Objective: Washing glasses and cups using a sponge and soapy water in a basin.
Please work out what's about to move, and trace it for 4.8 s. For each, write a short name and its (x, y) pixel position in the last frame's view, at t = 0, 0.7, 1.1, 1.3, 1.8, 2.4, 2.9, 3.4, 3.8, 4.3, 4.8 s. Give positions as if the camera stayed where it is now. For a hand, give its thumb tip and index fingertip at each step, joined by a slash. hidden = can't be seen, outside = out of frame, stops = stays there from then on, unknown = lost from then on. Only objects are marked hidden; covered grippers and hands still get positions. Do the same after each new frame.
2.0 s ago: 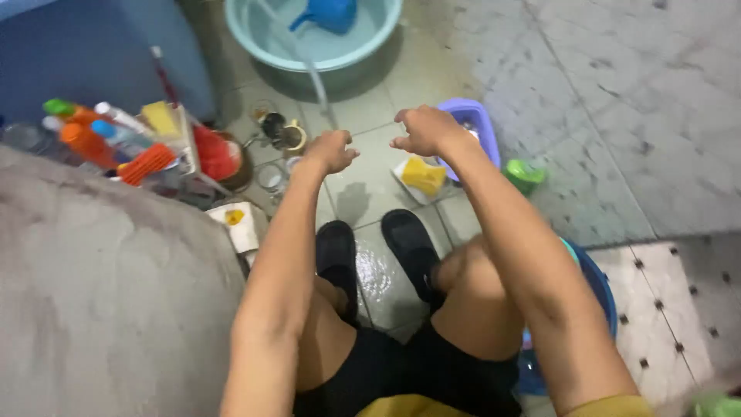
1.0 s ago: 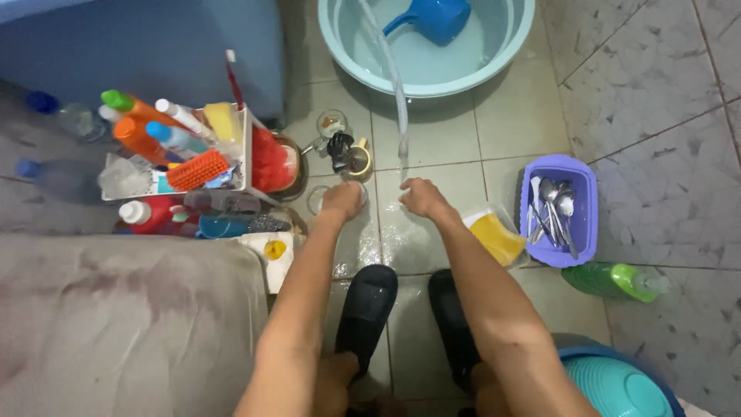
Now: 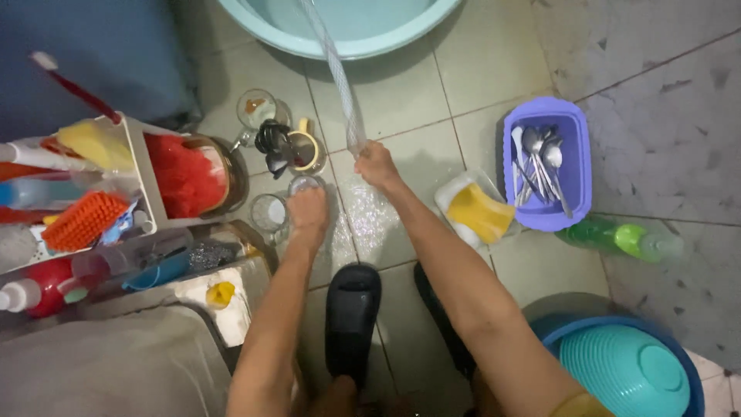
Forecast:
drinking glass with red pattern: (306, 189) (354, 177) (356, 169) (355, 171) (353, 165) (369, 174) (397, 180) (399, 173) (390, 181) (400, 180) (413, 182)
yellow dish sponge: (480, 213) (480, 213) (480, 213) (480, 213) (480, 213) (480, 213) (461, 202) (472, 172) (414, 179) (422, 195) (434, 204)
left hand: (313, 203)/(315, 204) (351, 183)/(354, 185) (345, 149)/(354, 150) (341, 147)/(348, 156) (361, 147)/(349, 143) (389, 173)/(367, 163) (410, 183)/(396, 172) (399, 174)/(393, 158) (387, 149)/(398, 173) (398, 155)/(396, 164) (409, 150)/(408, 175)
right hand: (356, 165)/(354, 156) (358, 173)/(357, 162) (356, 154)/(354, 166) (351, 147)/(347, 169) (344, 164)/(344, 170) (364, 160)/(367, 182) (472, 214)/(469, 197) (468, 198)/(483, 156) (430, 201)/(412, 184) (426, 185)/(426, 195) (428, 222)/(427, 192)

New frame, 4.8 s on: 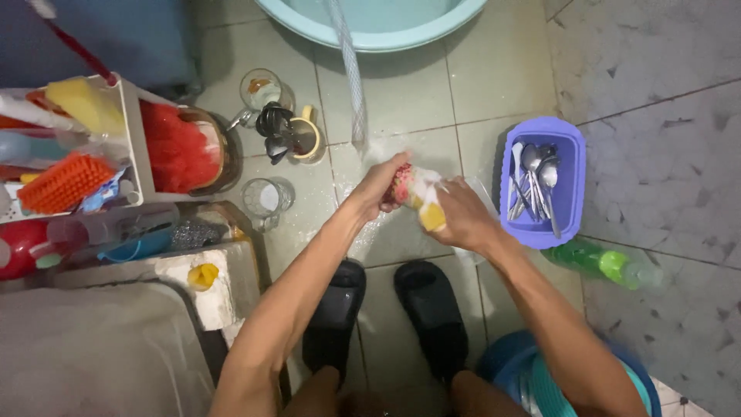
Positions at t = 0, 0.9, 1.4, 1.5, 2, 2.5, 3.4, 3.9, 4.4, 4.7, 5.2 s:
drinking glass with red pattern: (412, 185) (391, 188) (403, 197) (389, 191) (409, 200) (400, 184) (360, 165) (329, 183) (321, 194) stops
yellow dish sponge: (430, 210) (410, 215) (454, 203) (454, 187) (441, 185) (451, 206) (437, 206) (454, 219) stops
left hand: (412, 153)/(407, 178) (390, 167)/(386, 174) (411, 210)/(395, 177) (395, 195)/(377, 173) (395, 186)/(398, 176) (416, 204)/(399, 181) (337, 141)/(355, 159) (307, 168)/(315, 180) (304, 183)/(304, 187) stops
right hand: (422, 227)/(424, 197) (402, 233)/(403, 206) (445, 219)/(447, 189) (443, 210)/(456, 177) (451, 186)/(441, 169) (470, 179)/(443, 189) (417, 207)/(427, 184) (359, 160)/(360, 153) (367, 151)/(363, 143) (372, 139)/(369, 133) (360, 151)/(356, 141)

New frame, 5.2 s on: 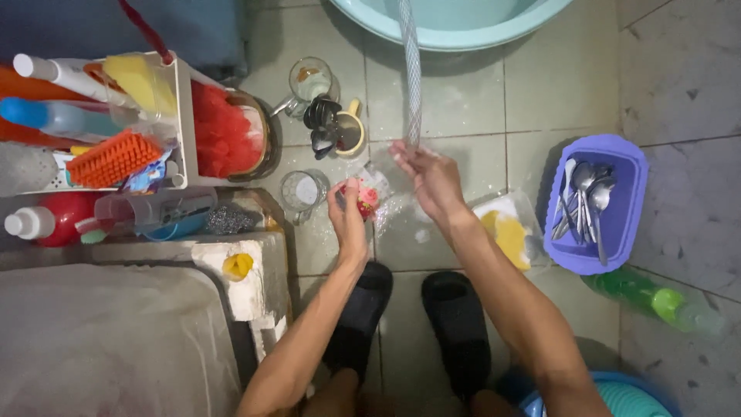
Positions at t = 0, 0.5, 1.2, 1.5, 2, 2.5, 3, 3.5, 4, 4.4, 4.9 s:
drinking glass with red pattern: (366, 193) (366, 192) (364, 195) (359, 193) (362, 195) (392, 171) (406, 154) (392, 165) (394, 163) (408, 156) (403, 174)
left hand: (355, 179)/(352, 183) (352, 180)/(350, 185) (351, 181)/(348, 186) (352, 184)/(346, 187) (349, 179)/(347, 184) (370, 145)/(389, 159) (356, 173)/(365, 182) (367, 181)/(371, 178) (366, 187)/(367, 180) stops
right hand: (411, 155)/(406, 144) (408, 165)/(405, 150) (393, 163)/(380, 148) (396, 155)/(385, 134) (402, 159)/(383, 137) (379, 166)/(394, 147) (383, 171)/(418, 137) (369, 174)/(402, 148) (390, 136)/(401, 154) (423, 120)/(414, 139) (405, 153)/(400, 159)

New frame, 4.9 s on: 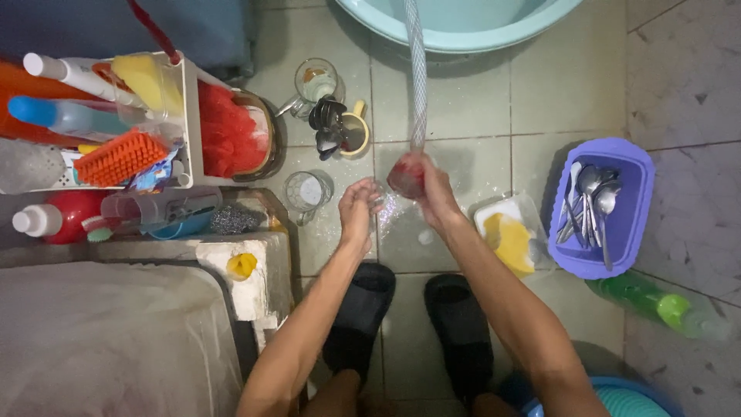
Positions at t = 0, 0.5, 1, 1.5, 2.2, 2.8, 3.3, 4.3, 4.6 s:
drinking glass with red pattern: (408, 175) (396, 163) (405, 175) (399, 156) (401, 152) (398, 151) (396, 151) (403, 154) (399, 156)
left hand: (369, 187)/(372, 181) (368, 186)/(372, 181) (377, 183)/(377, 174) (419, 174)/(415, 166) (441, 150)/(425, 172) (429, 152)/(427, 158) (412, 152)/(408, 151) (426, 151)/(424, 177) (426, 154)/(425, 162)
right hand: (410, 154)/(404, 160) (378, 184)/(403, 139) (407, 143)/(397, 153) (385, 169)/(400, 147) (392, 176)/(405, 162) (388, 173)/(396, 154) (399, 179)/(398, 150) (396, 176)/(406, 155) (391, 180)/(404, 157)

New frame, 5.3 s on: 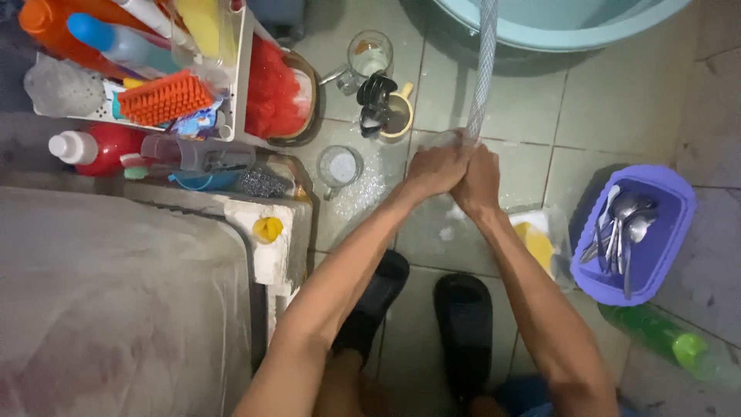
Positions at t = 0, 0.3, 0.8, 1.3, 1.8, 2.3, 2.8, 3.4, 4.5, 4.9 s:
drinking glass with red pattern: (445, 145) (443, 144) (454, 160) (450, 150) (446, 144) (450, 168) (460, 152) (452, 147) (467, 170) (472, 162)
left hand: (482, 144)/(470, 144) (474, 147)/(463, 168) (471, 139)/(476, 144) (482, 147)/(466, 155) (481, 142)/(462, 147) (486, 137)/(471, 154) (492, 134)/(467, 138) (486, 132)/(469, 139) (482, 148)/(477, 160) (480, 168)/(476, 162)
right hand: (434, 170)/(449, 164) (437, 164)/(449, 162) (431, 174)/(457, 154) (426, 174)/(448, 154) (421, 172)/(447, 166) (429, 180)/(449, 165) (436, 171)/(456, 158) (427, 174)/(457, 153) (465, 157)/(474, 144) (486, 141)/(461, 159)

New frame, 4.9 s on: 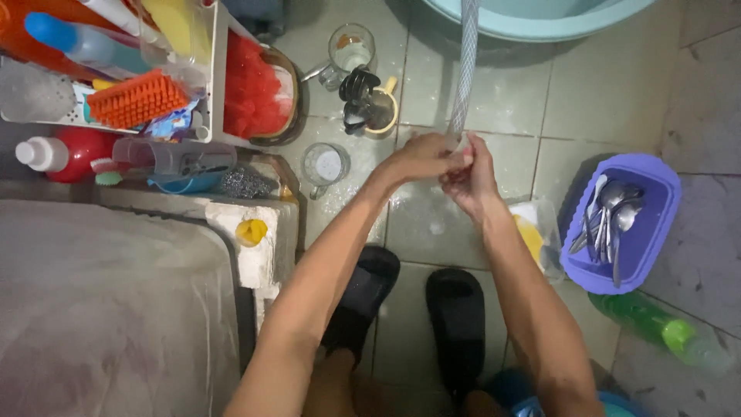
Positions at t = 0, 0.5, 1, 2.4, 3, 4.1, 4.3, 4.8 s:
drinking glass with red pattern: (456, 156) (451, 149) (447, 147) (449, 156) (444, 156) (451, 155) (440, 153) (428, 154)
left hand: (464, 163)/(460, 156) (466, 142)/(456, 159) (458, 140)/(457, 159) (453, 145)/(460, 145) (453, 138)/(461, 153) (452, 147)/(458, 153) (433, 124)/(442, 148) (427, 130)/(434, 140)
right hand: (470, 135)/(446, 153) (466, 128)/(454, 147) (469, 125)/(442, 150) (464, 129)/(459, 135) (460, 137)/(462, 132) (468, 129)/(453, 150) (434, 145)/(451, 131) (434, 127)/(437, 140)

